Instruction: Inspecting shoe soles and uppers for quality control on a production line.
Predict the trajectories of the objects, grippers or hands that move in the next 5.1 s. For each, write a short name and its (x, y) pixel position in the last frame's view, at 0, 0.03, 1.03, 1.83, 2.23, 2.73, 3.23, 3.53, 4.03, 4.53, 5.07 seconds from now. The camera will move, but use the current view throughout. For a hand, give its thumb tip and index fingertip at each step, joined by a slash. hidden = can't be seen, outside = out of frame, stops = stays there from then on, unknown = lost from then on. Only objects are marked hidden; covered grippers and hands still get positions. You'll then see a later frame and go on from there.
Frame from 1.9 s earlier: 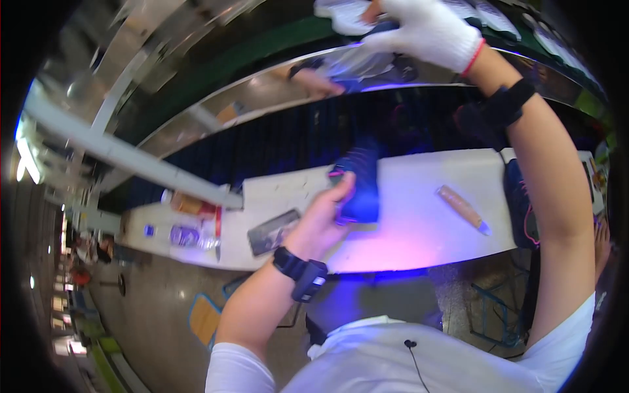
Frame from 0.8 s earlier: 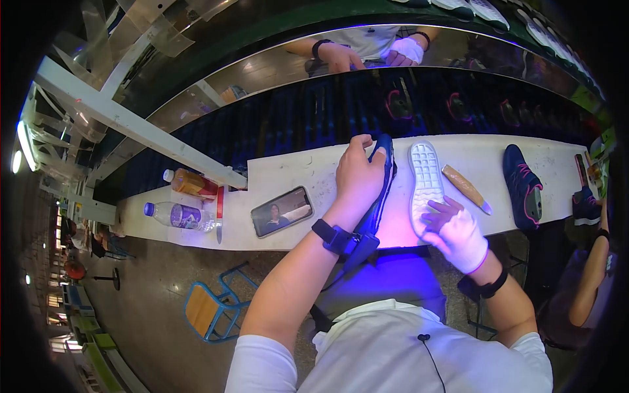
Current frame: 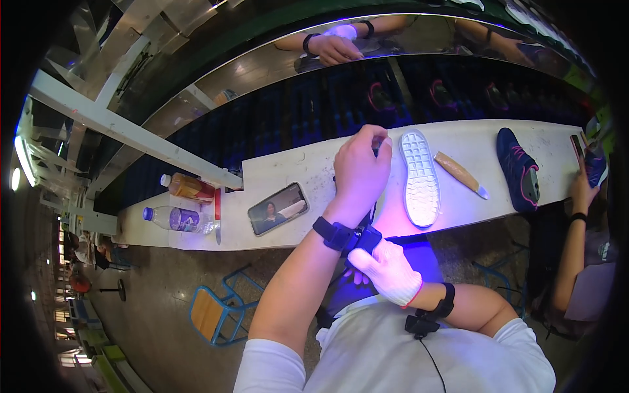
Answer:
navy shoe upper with pink laces: (375, 182) (375, 183) (386, 198) (382, 231) (378, 235) (352, 240) (336, 248) (334, 247) (404, 217) (400, 225) (422, 221)
white shoe sole with dark tread: (419, 179) (419, 179) (452, 199) (398, 268) (393, 271) (351, 277) (335, 277) (345, 272) (411, 246) (409, 260) (431, 245)
left hand: (385, 143)/(382, 137) (385, 144)/(383, 138) (402, 213)/(381, 177) (390, 284)/(363, 272) (369, 281)/(352, 257) (364, 304)/(344, 253) (333, 289)/(320, 266) (342, 280)/(311, 242) (399, 264)/(403, 224) (418, 267)/(397, 258) (425, 257)/(414, 241)
right hand: (351, 255)/(350, 261) (350, 256)/(350, 262) (485, 198)/(478, 186) (395, 279)/(415, 258) (386, 285)/(404, 254) (366, 276)/(374, 253) (357, 254)/(357, 232) (354, 265)/(354, 258) (418, 287)/(430, 218) (408, 281)/(415, 232) (441, 265)/(458, 238)

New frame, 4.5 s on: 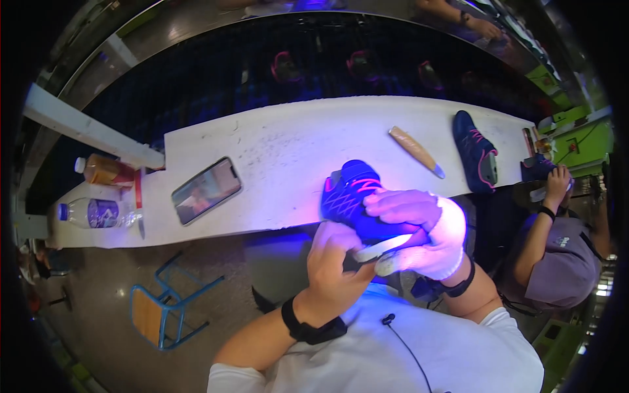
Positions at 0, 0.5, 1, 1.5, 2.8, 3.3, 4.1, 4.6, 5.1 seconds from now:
navy shoe upper with pink laces: (362, 206) (384, 201) (374, 173) (342, 182) (386, 202) (417, 72) hidden hidden hidden
white shoe sole with dark tread: (381, 249) (400, 238) (380, 202) (379, 177) (408, 240) (387, 186) hidden hidden hidden
navy shoe upper with pink laces: (286, 67) (286, 67) (286, 67) (286, 67) (286, 67) (286, 67) (242, 85) (230, 85) (321, 164)
left hand: (382, 253)/(360, 245) (386, 240)/(376, 224) (350, 222)/(351, 163) (359, 221)/(328, 161) (357, 235)/(389, 203) (321, 256)/(242, 191) (248, 99)/(221, 92) (250, 75)/(241, 82) (312, 170)/(310, 166)
right hand: (378, 272)/(385, 215) (412, 251)/(431, 221) (427, 178)/(411, 178) (386, 155)/(360, 144) (398, 294)/(407, 233) (465, 99)/(495, 58) unknown

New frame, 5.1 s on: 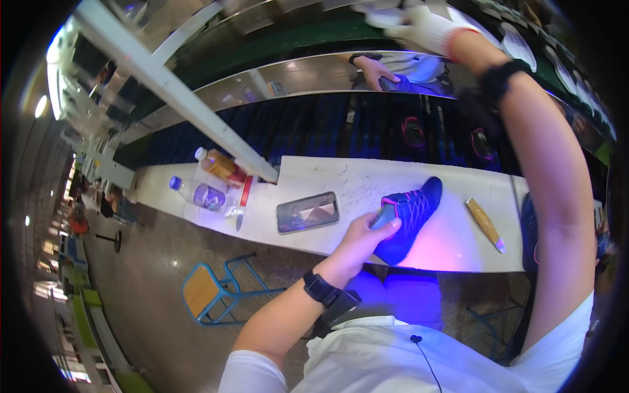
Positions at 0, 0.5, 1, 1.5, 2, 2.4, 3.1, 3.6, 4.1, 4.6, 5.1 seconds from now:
navy shoe upper with pink laces: (406, 218) (379, 200) (424, 233) (435, 255) (433, 261) (430, 248) (379, 251) (368, 259) (430, 259) (430, 259) (462, 251)
white shoe sole with dark tread: (385, 17) (506, 152) (475, 250) (419, 285) (406, 306) (371, 294) (346, 298) (363, 305) (440, 299) (433, 312) (456, 293)
left hand: (397, 222)/(396, 218) (436, 203)/(422, 189) (437, 254)/(434, 225) (408, 295)/(400, 281) (401, 313)/(390, 290) (362, 281)/(369, 271) (346, 302)/(338, 262) (345, 311)/(343, 257) (416, 298)/(414, 276) (431, 303)/(417, 285) (443, 286)/(443, 268)
right hand: (408, 42)/(409, 35) (539, 212)/(552, 191) (509, 259)/(497, 244) (423, 298)/(442, 282) (402, 317)/(427, 303) (386, 298)/(404, 278) (368, 293)/(387, 271) (384, 281)/(393, 274) (422, 322)/(450, 271) (419, 333)/(442, 287) (484, 289)/(495, 271)

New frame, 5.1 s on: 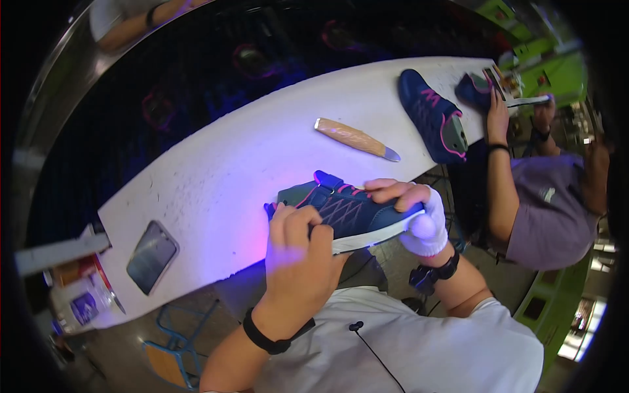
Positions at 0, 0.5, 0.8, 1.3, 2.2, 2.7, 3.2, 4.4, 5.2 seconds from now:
navy shoe upper with pink laces: (339, 209) (316, 178) (274, 254) (224, 240) (321, 257) (273, 243) hidden hidden hidden
white shoe sole with dark tread: (366, 239) (332, 205) (322, 237) (275, 254) (358, 267) (302, 284) hidden hidden hidden
navy shoe upper with pink laces: (159, 109) (159, 109) (159, 109) (159, 109) (159, 109) (159, 109) (159, 109) (240, 208) (253, 247)
white shoe sole with dark tread: hidden hidden hidden hidden hidden hidden (98, 3) (100, 92) (343, 227)
left hand: (343, 248)/(328, 236) (296, 265)/(272, 201) (318, 275)/(257, 205) (263, 247)/(210, 221) (336, 301)/(332, 257) (296, 316)/(205, 286) (256, 285)/(209, 259) (229, 217)/(231, 206) (288, 260)/(250, 242)
right hand: (401, 237)/(404, 206) (389, 155)/(363, 158) (327, 311)/(271, 191) (208, 198)/(195, 198) (374, 334)/(324, 290) (342, 219)/(326, 194) unknown

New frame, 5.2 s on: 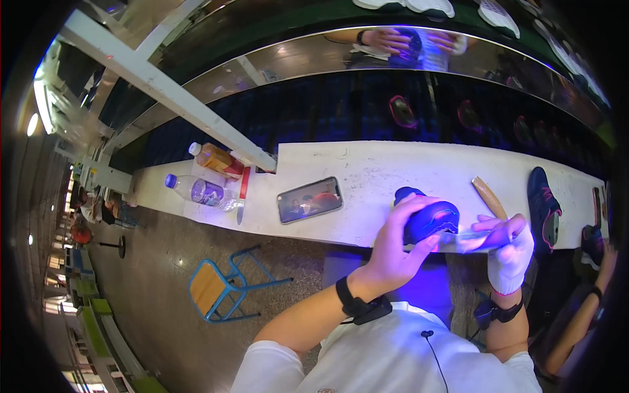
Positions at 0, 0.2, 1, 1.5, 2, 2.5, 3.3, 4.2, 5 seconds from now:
navy shoe upper with pink laces: (428, 218) (431, 228) (426, 250) (407, 244) (393, 246) (379, 248) (376, 250) (437, 245) (465, 238)
white shoe sole with dark tread: (472, 240) (447, 266) (434, 292) (410, 285) (384, 286) (378, 283) (378, 285) (445, 282) (480, 261)
left hand: (439, 238)/(429, 214) (429, 258)/(421, 248) (424, 307)/(400, 293) (388, 281)/(391, 266) (389, 310)/(380, 265) (361, 296)/(353, 273) (366, 296)/(364, 236) (451, 289)/(435, 275) (452, 267)/(459, 250)
right hand: (504, 258)/(502, 235) (452, 279)/(470, 257) (429, 307)/(456, 279) (404, 290)/(422, 271) (392, 287)/(408, 269) (391, 275)/(405, 255) (396, 262)/(405, 257) (438, 308)/(460, 253) (484, 266)/(487, 244)

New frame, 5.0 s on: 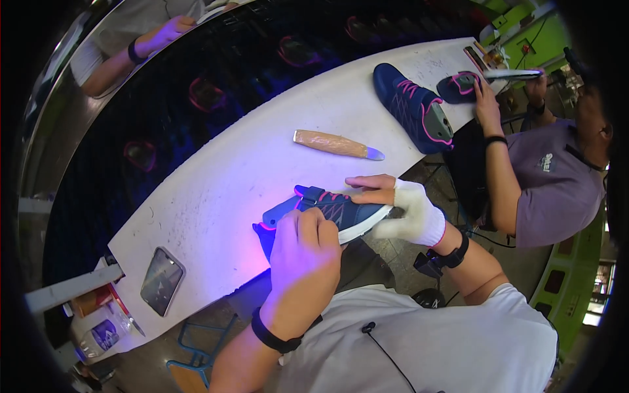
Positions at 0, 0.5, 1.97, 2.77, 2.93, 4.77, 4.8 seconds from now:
navy shoe upper with pink laces: (324, 214) (240, 235) (309, 274) hidden hidden hidden hidden
white shoe sole with dark tread: (362, 227) (296, 223) (353, 273) hidden hidden hidden hidden
navy shoe upper with pink laces: (140, 154) (140, 154) (140, 154) (140, 154) (140, 154) (237, 197) (239, 199)
left hand: (335, 249)/(326, 234) (271, 279)/(223, 222) (326, 289)/(290, 258) (289, 323)/(237, 294) (268, 309)/(230, 285) (236, 195)/(215, 177) (243, 192)/(220, 177)
right hand: (372, 228)/(359, 200) (329, 179)/(317, 183) (356, 317)/(292, 274) unknown

